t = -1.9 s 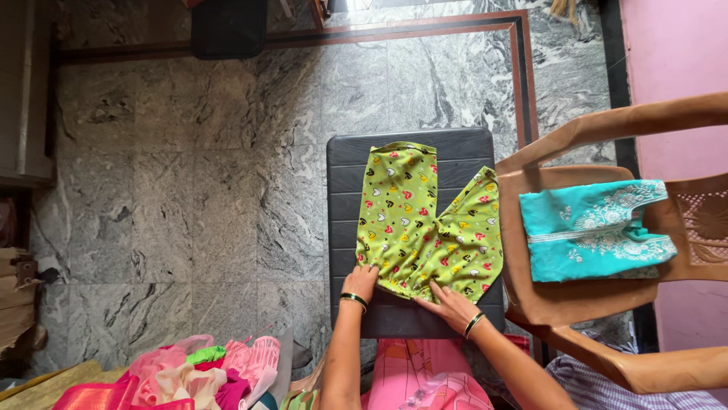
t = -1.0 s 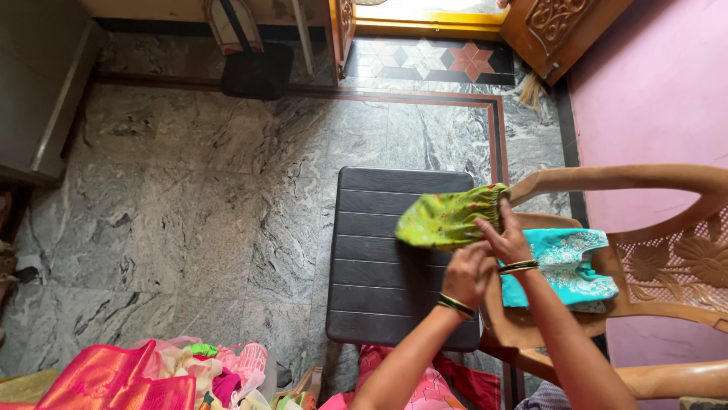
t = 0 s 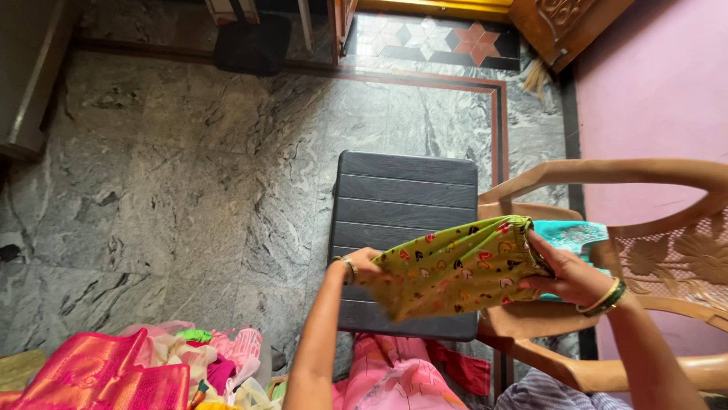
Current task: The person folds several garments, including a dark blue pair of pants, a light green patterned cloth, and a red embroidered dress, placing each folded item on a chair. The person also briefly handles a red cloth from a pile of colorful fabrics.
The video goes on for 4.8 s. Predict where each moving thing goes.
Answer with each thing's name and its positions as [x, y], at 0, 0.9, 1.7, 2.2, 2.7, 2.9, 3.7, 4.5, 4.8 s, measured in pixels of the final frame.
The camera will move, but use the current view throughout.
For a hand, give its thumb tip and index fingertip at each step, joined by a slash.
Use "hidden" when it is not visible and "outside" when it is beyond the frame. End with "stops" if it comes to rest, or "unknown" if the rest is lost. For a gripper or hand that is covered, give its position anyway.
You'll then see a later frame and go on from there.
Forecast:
light green patterned pants: [453, 268] [411, 244] [409, 242] [413, 242] [378, 249] [377, 256] [367, 274] [480, 305] [589, 392]
left hand: [388, 280]/[393, 270] [365, 292]/[357, 298] [371, 296]/[361, 278] [367, 279]/[362, 268] [353, 262]/[353, 259] [350, 268]/[339, 260] [373, 290]/[359, 296] [463, 307]/[461, 287] [551, 383]/[556, 357]
right hand: [526, 284]/[520, 229] [433, 282]/[431, 251] [468, 244]/[488, 237] [463, 230]/[473, 222] [372, 275]/[373, 255] [411, 258]/[418, 244] [383, 265]/[392, 255] [503, 310]/[505, 292] [604, 406]/[606, 378]

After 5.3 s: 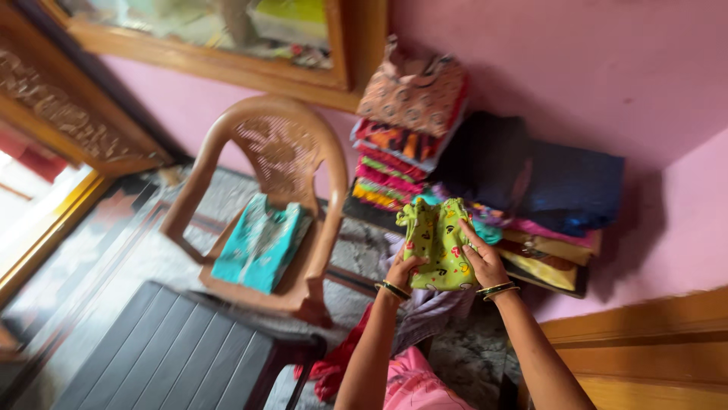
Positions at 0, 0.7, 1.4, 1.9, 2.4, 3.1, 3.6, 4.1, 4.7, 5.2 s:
light green patterned pants: [438, 244] [489, 134] [489, 148] hidden hidden hidden hidden hidden hidden hidden
left hand: [423, 259]/[423, 235] [444, 136]/[447, 116] [416, 251]/[415, 222] [351, 378]/[327, 367] outside outside outside outside outside outside
right hand: [462, 246]/[459, 218] [494, 165]/[512, 137] [436, 239]/[435, 211] [354, 373]/[333, 352] outside outside outside outside outside outside

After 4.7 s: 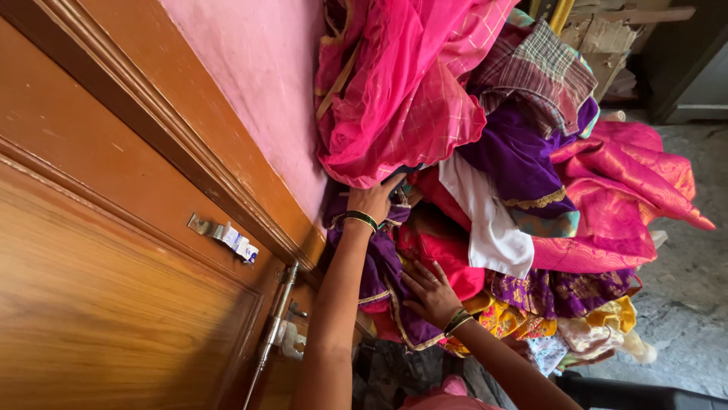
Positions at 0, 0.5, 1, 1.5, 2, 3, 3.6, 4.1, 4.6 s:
red embroidered dress: [441, 256] [441, 256] [441, 256] [426, 265] [465, 265] [638, 378] outside outside outside
left hand: [385, 194]/[403, 168] [420, 213]/[423, 211] [398, 202]/[414, 196] [423, 223]/[436, 222] [432, 216]/[444, 212] [434, 207]/[437, 204] [553, 285]/[581, 275] [577, 201]/[582, 189] [645, 241]/[631, 230]
right hand: [404, 303]/[402, 270] [436, 267]/[442, 234] [442, 284]/[457, 230] [432, 269]/[418, 251] [484, 271]/[481, 273] outside outside outside outside

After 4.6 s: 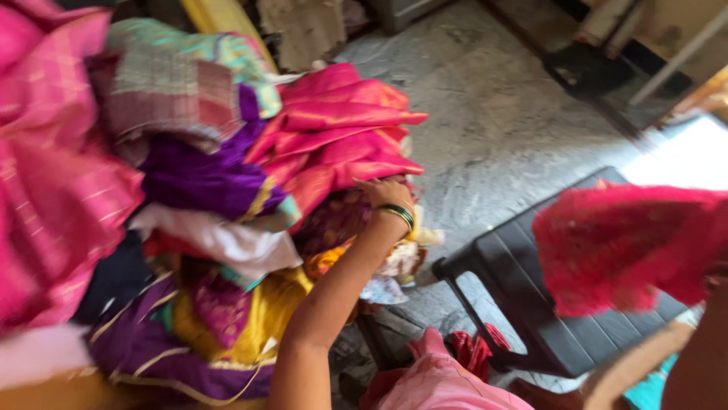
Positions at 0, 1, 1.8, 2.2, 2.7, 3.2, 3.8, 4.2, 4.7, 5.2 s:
red embroidered dress: [631, 245] [561, 268] [545, 242] [548, 250] [608, 232] outside outside [671, 344] [582, 283] [555, 289]
left hand: [401, 199]/[391, 191] [503, 285]/[528, 270] [530, 231]/[521, 229] [554, 247]/[561, 231] [652, 198]/[664, 193] outside outside [694, 196]/[724, 209] [565, 189]/[563, 169] [502, 281]/[493, 259]
right hand: [676, 229]/[661, 235] [557, 332]/[601, 349] [579, 341]/[579, 334] [498, 327]/[520, 307] [687, 314]/[695, 318] outside outside outside [647, 294]/[678, 284] [560, 348]/[612, 361]

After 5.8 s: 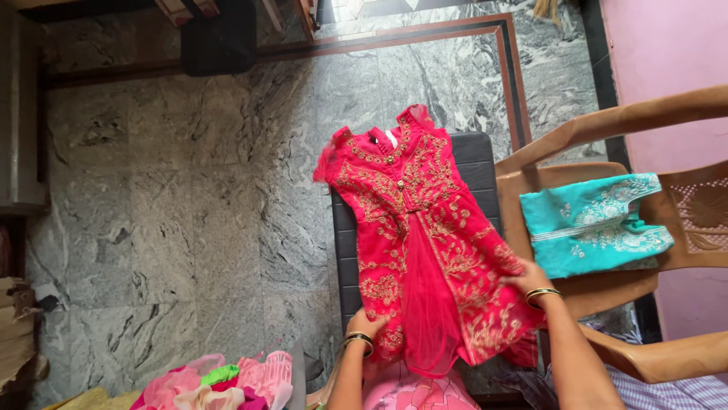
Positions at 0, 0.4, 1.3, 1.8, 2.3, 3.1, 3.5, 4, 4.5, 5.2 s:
red embroidered dress: [427, 239] [459, 241] [466, 242] [502, 263] [495, 272] [473, 253] [474, 240] [499, 230] [587, 193] [513, 267]
left hand: [388, 317]/[376, 310] [458, 379]/[449, 360] [478, 352]/[474, 342] [542, 381]/[526, 383] outside/[547, 396] [378, 271]/[375, 260] [363, 221]/[326, 194] [381, 177]/[386, 181] [419, 36]/[424, 50] [371, 270]/[365, 273]
right hand: [497, 276]/[503, 254] [551, 239]/[556, 229] [548, 341]/[557, 356] [550, 331]/[550, 313] [613, 344]/[615, 332] [520, 341]/[516, 330] [425, 333]/[418, 297] [480, 308]/[489, 306] outside [605, 325]/[592, 314]

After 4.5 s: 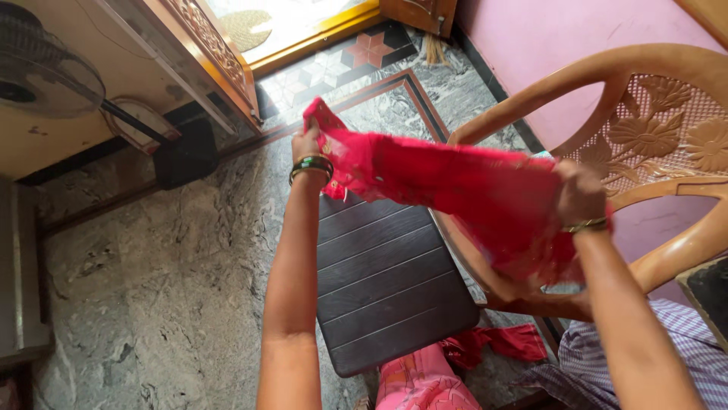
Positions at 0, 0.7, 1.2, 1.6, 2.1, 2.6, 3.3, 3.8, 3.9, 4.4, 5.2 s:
red embroidered dress: [466, 188] [456, 267] [450, 265] [340, 329] [384, 285] [384, 278] [381, 279] [380, 291] [381, 288] [383, 280] [398, 258]
left hand: [311, 116]/[321, 123] [341, 305]/[338, 311] [307, 301]/[316, 309] [122, 282]/[135, 250] [354, 183]/[336, 167] [368, 361]/[344, 327] [342, 355]/[327, 341] [313, 333]/[311, 332] [322, 302]/[319, 296] [408, 218]/[394, 202] [382, 186]/[350, 180]
right hand: [567, 174]/[562, 164] [545, 293]/[533, 288] [550, 283]/[531, 268] [487, 358]/[460, 341] [488, 298]/[482, 278] [464, 314]/[459, 280] [460, 323]/[466, 296] [476, 322]/[485, 293] [468, 331]/[483, 289] [464, 334]/[476, 321] [460, 325]/[436, 291]

